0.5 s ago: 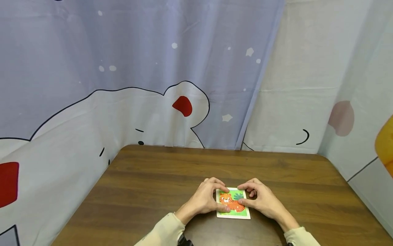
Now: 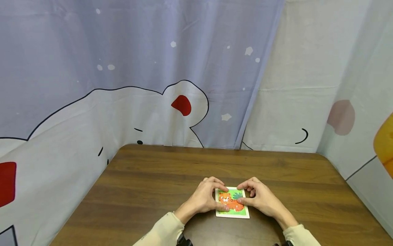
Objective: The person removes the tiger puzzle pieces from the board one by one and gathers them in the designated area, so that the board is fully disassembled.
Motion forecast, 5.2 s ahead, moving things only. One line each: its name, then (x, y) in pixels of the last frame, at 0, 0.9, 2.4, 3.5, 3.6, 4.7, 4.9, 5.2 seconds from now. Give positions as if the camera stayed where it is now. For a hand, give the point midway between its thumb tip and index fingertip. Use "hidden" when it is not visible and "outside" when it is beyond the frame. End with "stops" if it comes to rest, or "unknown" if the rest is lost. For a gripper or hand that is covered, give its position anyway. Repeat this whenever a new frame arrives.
green and teal corner puzzle piece: (238, 193) (238, 193) (243, 189) (276, 183) (282, 183) (300, 195) stops
right hand: (235, 193) (236, 192) (241, 188) (274, 182) (278, 181) (297, 192) stops

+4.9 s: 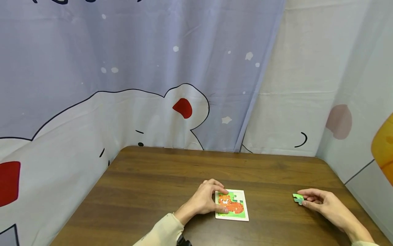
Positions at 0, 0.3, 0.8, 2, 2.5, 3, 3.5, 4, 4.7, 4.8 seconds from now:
right hand: (296, 196) (296, 197) (295, 197) (294, 183) (277, 182) (256, 186) (241, 193) (238, 197) (237, 201) (237, 202)

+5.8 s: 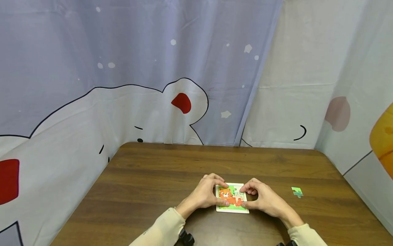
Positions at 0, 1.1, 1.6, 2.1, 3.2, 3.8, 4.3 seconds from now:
orange and teal edge puzzle piece: (239, 197) (238, 197) (238, 196) (239, 195) (250, 183) (262, 178) (282, 180)
right hand: (238, 197) (238, 196) (238, 196) (238, 195) (248, 183) (261, 179) (281, 180)

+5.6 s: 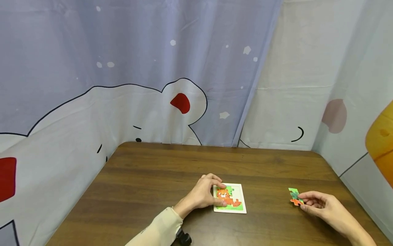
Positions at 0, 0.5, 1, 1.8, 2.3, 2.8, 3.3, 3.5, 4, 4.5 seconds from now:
right hand: (295, 199) (295, 202) (295, 202) (298, 197) (290, 186) (281, 181) (262, 177) (257, 177) (245, 185) (241, 192)

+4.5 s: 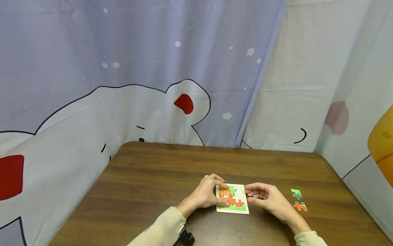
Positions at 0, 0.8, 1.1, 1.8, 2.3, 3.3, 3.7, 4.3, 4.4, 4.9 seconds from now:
orange and green corner puzzle piece: (240, 206) (240, 206) (240, 206) (240, 206) (241, 205) (240, 204) (241, 203) (241, 203) (242, 203) (245, 199)
right hand: (244, 192) (240, 197) (239, 199) (238, 203) (238, 202) (237, 202) (237, 202) (238, 201) (239, 200) (244, 197)

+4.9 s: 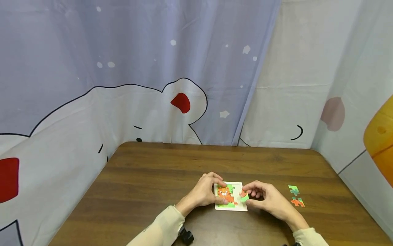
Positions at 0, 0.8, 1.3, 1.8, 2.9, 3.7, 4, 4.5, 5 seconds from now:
orange and green corner puzzle piece: (243, 196) (286, 190) (302, 196) (305, 209) (304, 215) stops
right hand: (242, 194) (283, 189) (299, 195) (302, 205) (300, 212) (302, 204) (303, 197) (297, 189) (282, 180)

